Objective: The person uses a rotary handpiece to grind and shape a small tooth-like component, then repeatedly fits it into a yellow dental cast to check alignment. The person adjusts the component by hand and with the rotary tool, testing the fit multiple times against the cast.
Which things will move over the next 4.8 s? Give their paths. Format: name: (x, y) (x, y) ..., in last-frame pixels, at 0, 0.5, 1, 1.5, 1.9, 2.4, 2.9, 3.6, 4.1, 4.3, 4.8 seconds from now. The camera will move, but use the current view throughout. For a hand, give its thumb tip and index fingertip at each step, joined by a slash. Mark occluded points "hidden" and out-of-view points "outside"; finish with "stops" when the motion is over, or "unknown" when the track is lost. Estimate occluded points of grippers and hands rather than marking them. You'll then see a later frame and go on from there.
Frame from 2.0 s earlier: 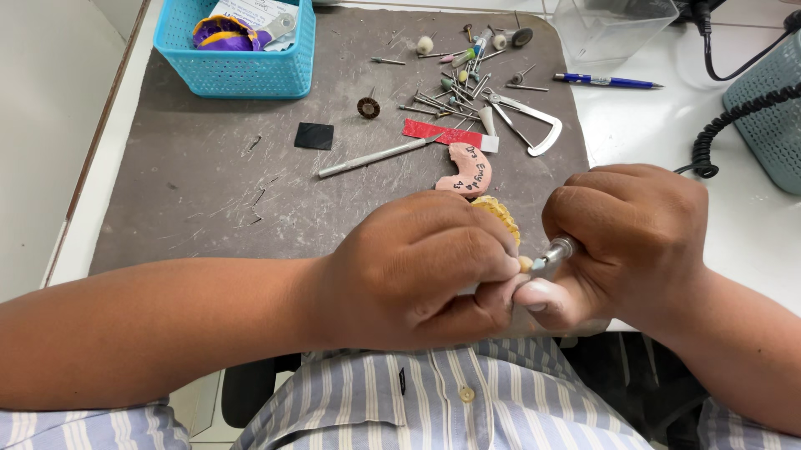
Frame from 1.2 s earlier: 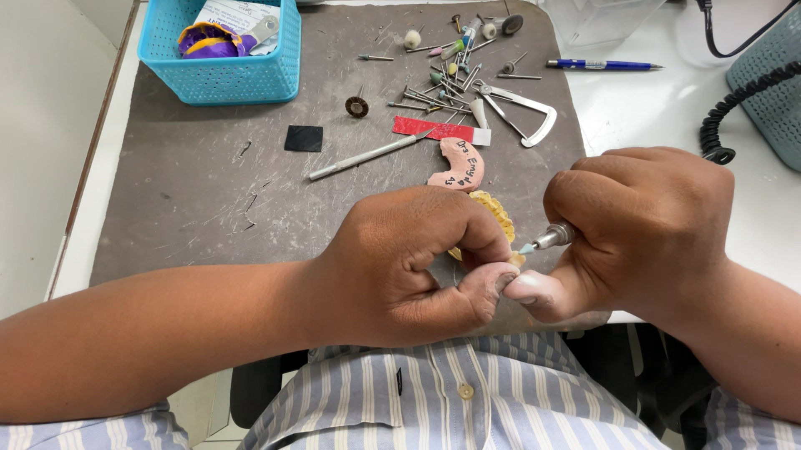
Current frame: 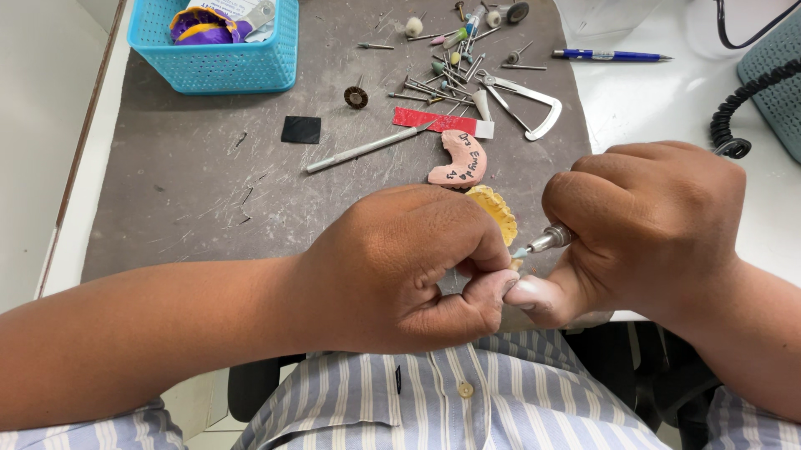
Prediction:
rotary handpiece: (557, 235) (556, 232) (578, 232) (548, 242) (543, 248) (540, 247) (539, 246) (555, 251) (584, 272) (596, 300) (533, 256)
small tooth-like crown: (516, 264) (516, 262) (544, 266) (497, 270) (498, 274) (496, 273) (499, 279) (496, 263) (493, 251) hidden hidden
left hand: (504, 285)/(482, 274) (501, 285)/(479, 273) (533, 289)/(512, 275) (489, 298)/(475, 284) (489, 299)/(471, 289) (489, 302)/(470, 289) (485, 307)/(468, 293) (478, 282)/(476, 271) (476, 272)/(473, 259) (471, 283)/(472, 273) (433, 233)/(441, 216)
right hand: (492, 292)/(587, 226) (492, 296)/(589, 225) (518, 297)/(627, 228) (480, 296)/(562, 232) (476, 300)/(561, 239) (478, 307)/(559, 240) (476, 305)/(559, 239) (488, 283)/(561, 237) (490, 274)/(499, 228) (497, 272)/(501, 236) (497, 239)/(491, 216)

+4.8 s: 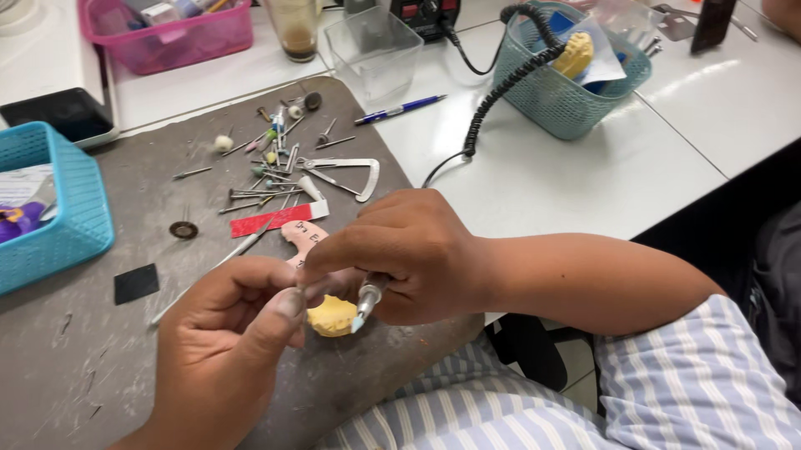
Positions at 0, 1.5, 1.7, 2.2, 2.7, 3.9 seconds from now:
rotary handpiece: (373, 288) (338, 263) (334, 164) (348, 185) (341, 200) (410, 178)
small tooth-like crown: hidden (273, 258) (266, 254) (300, 253) (308, 256) (306, 262)
left hand: (290, 303)/(295, 283) (258, 268)/(248, 254) (252, 264)/(240, 246) (288, 272)/(273, 249) (295, 273)/(282, 251) (284, 269)/(288, 251)
right hand: (343, 284)/(316, 271) (347, 273)/(333, 240) (378, 195)/(353, 152) (398, 205)/(365, 175) (362, 208)/(344, 181) (326, 277)/(333, 261)

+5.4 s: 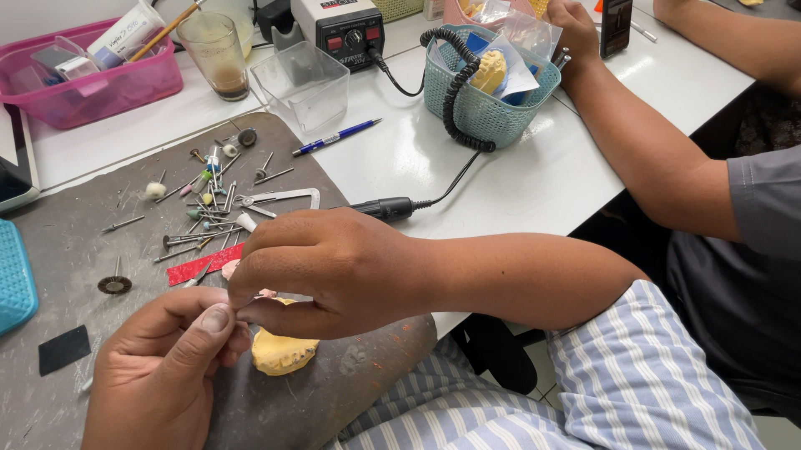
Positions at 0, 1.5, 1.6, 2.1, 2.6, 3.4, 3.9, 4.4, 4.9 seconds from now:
small tooth-like crown: hidden (253, 318) (248, 322) (245, 315) (265, 313) (239, 320) (240, 313) (239, 307) (268, 200)
left hand: (219, 314)/(232, 303) (226, 355)/(223, 339) (224, 357)/(220, 346) (210, 356)/(218, 346) (200, 375)/(206, 344) (203, 356)/(215, 350) (208, 342)/(225, 335) (212, 331)/(238, 321) (283, 367)/(264, 279)
right hand: (253, 321)/(254, 298) (265, 311)/(248, 290) (259, 316)/(239, 296) (264, 313)/(246, 301) (272, 329)/(261, 290) (268, 326)/(261, 304) (259, 328)/(256, 296) (255, 324)/(256, 280) (262, 218)/(276, 186)

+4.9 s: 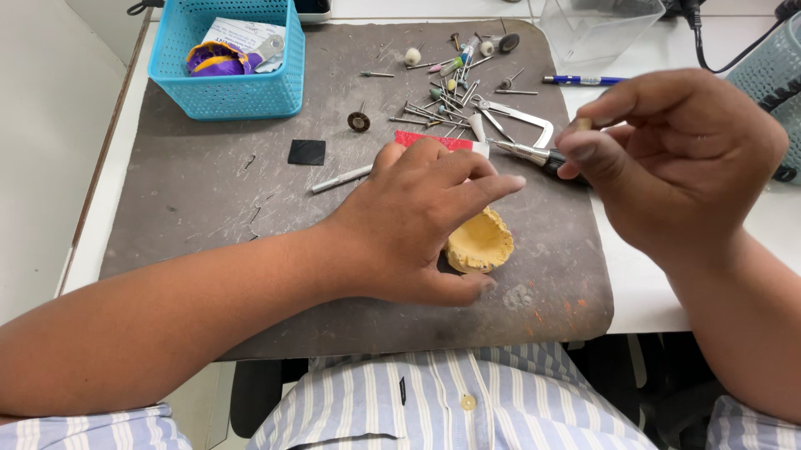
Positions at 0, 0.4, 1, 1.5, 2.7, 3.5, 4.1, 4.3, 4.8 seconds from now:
small tooth-like crown: (582, 125) (561, 137) (529, 167) (508, 165) (505, 203) (512, 209) (515, 217) (515, 220) (513, 236)
yellow dental cast: (478, 240) (482, 233) (451, 184) (466, 174) (450, 194) (472, 211) (493, 237) (491, 238) (478, 225)
left hand: (474, 278)/(507, 196) (479, 267)/(497, 195) (489, 195)/(477, 152) (472, 202)/(487, 133) (478, 212)/(477, 174) (487, 258)/(479, 201) (492, 300)/(478, 216) (487, 305)/(477, 215) (497, 278)/(495, 203)
right hand: (569, 140)/(594, 115) (558, 151)/(571, 124) (529, 185)/(534, 155) (504, 181)/(518, 153) (501, 229)/(531, 169) (536, 222)/(582, 169) (558, 232)/(587, 182) (558, 233)/(588, 183) (539, 256)/(600, 226)

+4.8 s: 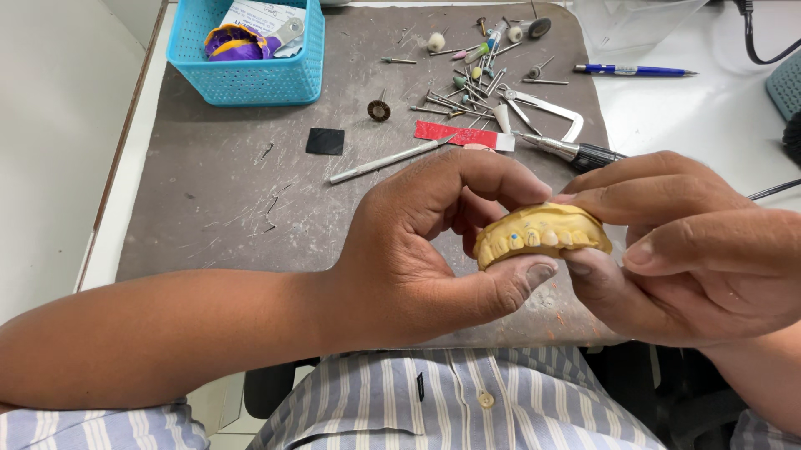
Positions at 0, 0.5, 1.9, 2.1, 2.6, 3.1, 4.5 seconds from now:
small tooth-like crown: (549, 238) (545, 233) (548, 265) (541, 268) (540, 247) (531, 184) (538, 281)
yellow dental cast: (541, 235) (534, 248) (550, 251) (537, 252) (537, 231) (524, 184) (537, 269)
left hand: (532, 283)/(531, 202) (538, 278)/(529, 221) (544, 281)/(537, 247) (524, 282)/(518, 212) (529, 258)/(545, 199) (522, 217)/(523, 149) (522, 302)/(552, 239)
right hand: (574, 259)/(648, 230) (576, 256)/(647, 202) (570, 277)/(646, 263) (565, 283)/(645, 274) (556, 262)/(639, 256) (569, 203)/(636, 180) (569, 302)/(650, 286)

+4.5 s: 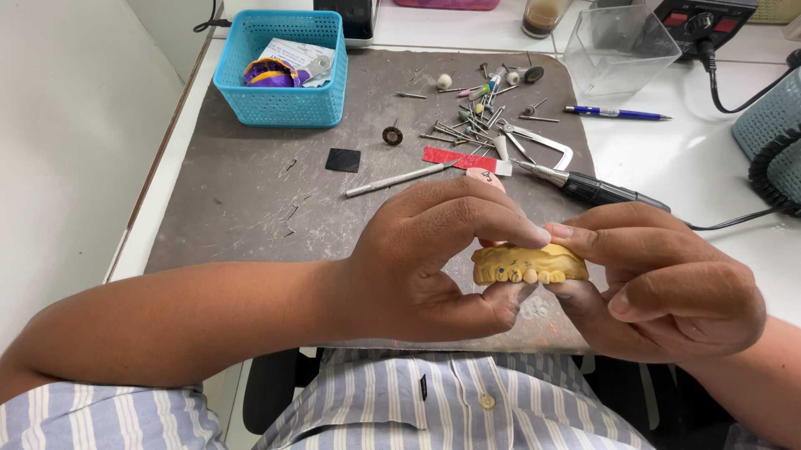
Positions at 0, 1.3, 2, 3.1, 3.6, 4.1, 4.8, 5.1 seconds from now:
small tooth-like crown: (531, 275) (530, 255) (523, 233) (525, 237) (513, 227) (506, 202) (520, 201) (521, 198)
yellow dental cast: (529, 265) (535, 275) (530, 274) (536, 271) (524, 247) (521, 230) (521, 233) (524, 226)
left hand: (516, 291)/(540, 231) (530, 282)/(514, 252) (509, 234)/(510, 228) (523, 262)/(512, 237) (513, 244)/(508, 224) (508, 220)/(498, 196) (508, 211)/(503, 197) (516, 214)/(527, 187)
right hand: (558, 300)/(624, 281) (562, 274)/(622, 244) (561, 244)/(600, 214) (562, 251)/(602, 227) (546, 237)/(580, 209) (535, 207)/(562, 191) (546, 207)/(576, 187) (545, 217)/(581, 202)

